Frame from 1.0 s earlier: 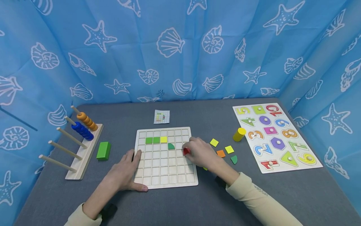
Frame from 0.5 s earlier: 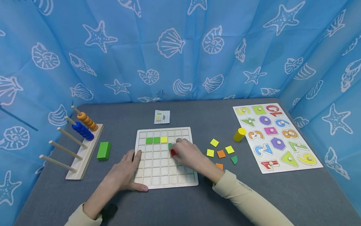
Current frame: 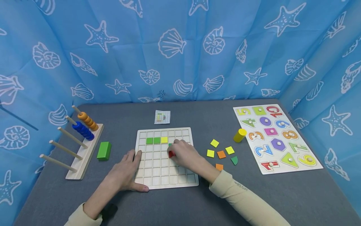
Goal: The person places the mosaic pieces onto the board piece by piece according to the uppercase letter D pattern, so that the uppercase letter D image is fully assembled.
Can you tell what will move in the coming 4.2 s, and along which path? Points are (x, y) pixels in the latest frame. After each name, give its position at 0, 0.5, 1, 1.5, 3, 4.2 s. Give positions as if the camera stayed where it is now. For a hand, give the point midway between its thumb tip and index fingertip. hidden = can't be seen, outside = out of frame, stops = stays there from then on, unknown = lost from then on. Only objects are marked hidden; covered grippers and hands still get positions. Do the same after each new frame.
green quarter-circle tile: (235, 160) (235, 160) (235, 160) (235, 160) (234, 161) (227, 161)
right hand: (175, 156) (174, 156) (175, 158) (179, 158) (235, 164) (226, 164)

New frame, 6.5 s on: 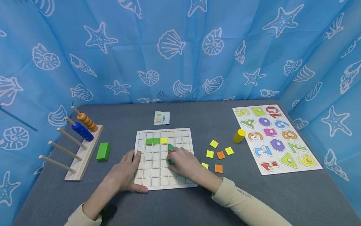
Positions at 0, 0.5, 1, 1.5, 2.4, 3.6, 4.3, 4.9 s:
right hand: (172, 166) (173, 165) (174, 164) (191, 163) (217, 165) (231, 162) (241, 161) (232, 164)

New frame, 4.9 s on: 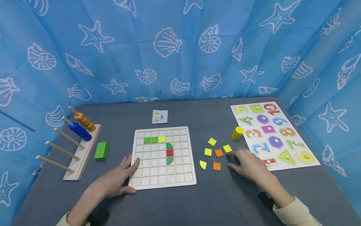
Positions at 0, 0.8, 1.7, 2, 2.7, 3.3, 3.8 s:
yellow quarter-circle tile: (203, 164) (202, 164) (201, 165) (194, 163) (166, 169) (160, 171) (160, 170)
right hand: (230, 161) (207, 165) (202, 166) (196, 165) (169, 173) (164, 174) (165, 172)

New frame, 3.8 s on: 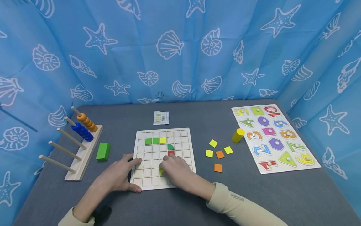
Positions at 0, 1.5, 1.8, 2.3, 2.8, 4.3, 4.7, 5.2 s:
orange square tile: (218, 168) hidden (216, 169) (217, 168) (217, 168) (170, 167) (158, 170) (154, 172)
right hand: (166, 173) (209, 170) (215, 170) (219, 170) (220, 170) (172, 167) (161, 171) (157, 174)

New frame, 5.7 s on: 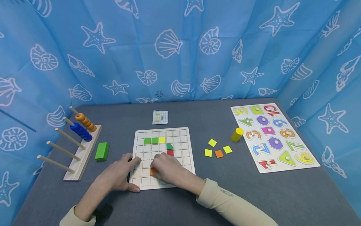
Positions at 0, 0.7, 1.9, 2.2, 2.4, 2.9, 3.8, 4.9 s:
orange square tile: (219, 153) (219, 153) (220, 154) (219, 154) (217, 155) (217, 156) (207, 157) (172, 165)
right hand: (158, 172) (166, 166) (219, 157) (220, 157) (219, 157) (218, 157) (210, 158) (174, 166)

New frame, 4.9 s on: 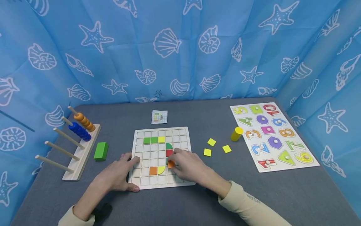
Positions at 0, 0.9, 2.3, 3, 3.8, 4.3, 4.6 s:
orange square tile: (171, 164) (144, 172) stops
right hand: (173, 166) (148, 173) (148, 171) (167, 162) (203, 149) (208, 153) (209, 154)

